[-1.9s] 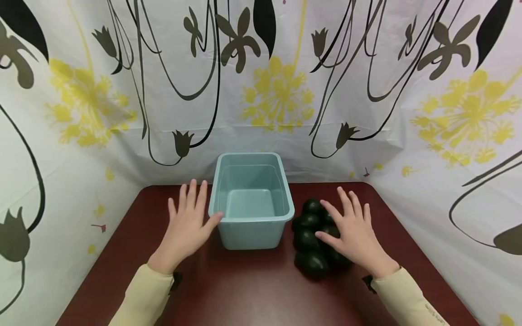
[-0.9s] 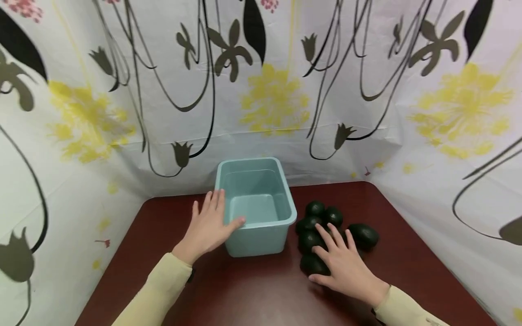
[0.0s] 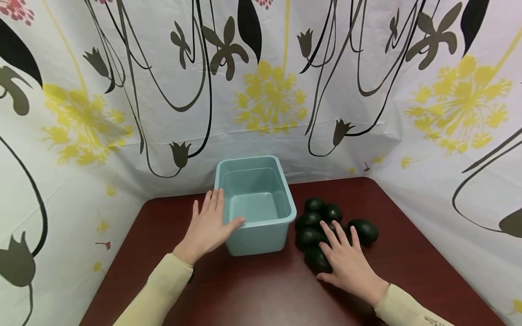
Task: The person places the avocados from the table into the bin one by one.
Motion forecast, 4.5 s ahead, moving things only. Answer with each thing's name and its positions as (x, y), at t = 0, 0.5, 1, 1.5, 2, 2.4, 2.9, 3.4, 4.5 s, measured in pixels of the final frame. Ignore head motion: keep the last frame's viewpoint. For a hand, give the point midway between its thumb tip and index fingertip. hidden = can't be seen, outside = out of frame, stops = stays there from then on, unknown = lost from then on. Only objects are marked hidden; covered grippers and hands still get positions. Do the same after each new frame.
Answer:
dark green avocado: (318, 260) (317, 262) (319, 260) (322, 248) (322, 236) (319, 223) (304, 208) (282, 195) (268, 202)
right hand: (324, 263) (324, 263) (325, 258) (329, 248) (329, 235) (323, 223) (307, 208) (288, 197) (274, 206)

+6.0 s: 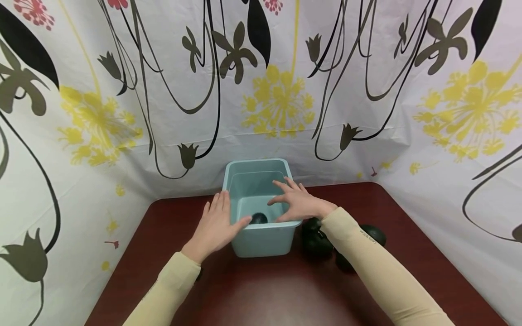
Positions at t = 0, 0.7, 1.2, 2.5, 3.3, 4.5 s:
right hand: (276, 214) (281, 203) (291, 197) (324, 216) (324, 232) (319, 245)

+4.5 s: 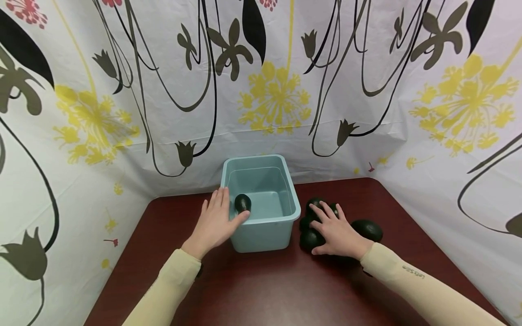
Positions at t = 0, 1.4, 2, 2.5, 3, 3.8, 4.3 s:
dark green avocado: (312, 240) (315, 227) (317, 218) (316, 208) (315, 197) (307, 189) (293, 189)
right hand: (316, 240) (320, 230) (320, 220) (319, 210) (318, 199) (309, 190) (294, 190)

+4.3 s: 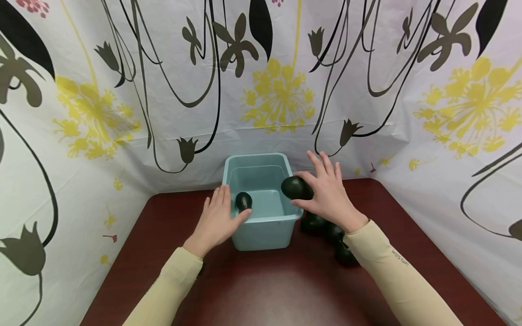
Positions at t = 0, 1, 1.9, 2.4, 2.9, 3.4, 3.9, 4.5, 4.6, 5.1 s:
dark green avocado: (297, 188) (280, 196) (277, 204) (278, 205) (263, 209) (248, 212) stops
right hand: (298, 190) (282, 198) (281, 204) stops

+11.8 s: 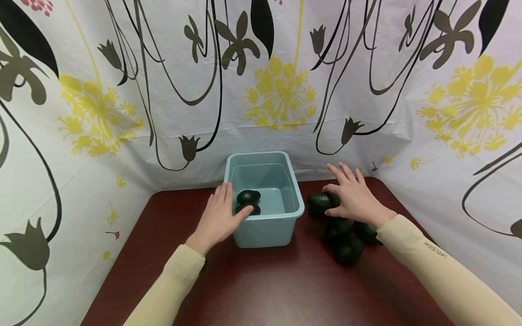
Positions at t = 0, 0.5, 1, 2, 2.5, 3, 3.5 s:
dark green avocado: (323, 201) (324, 195) (322, 190) (305, 178) (292, 181) (284, 188) (281, 194)
right hand: (329, 203) (331, 197) (329, 192) (314, 179) (299, 182) (291, 191) (287, 196)

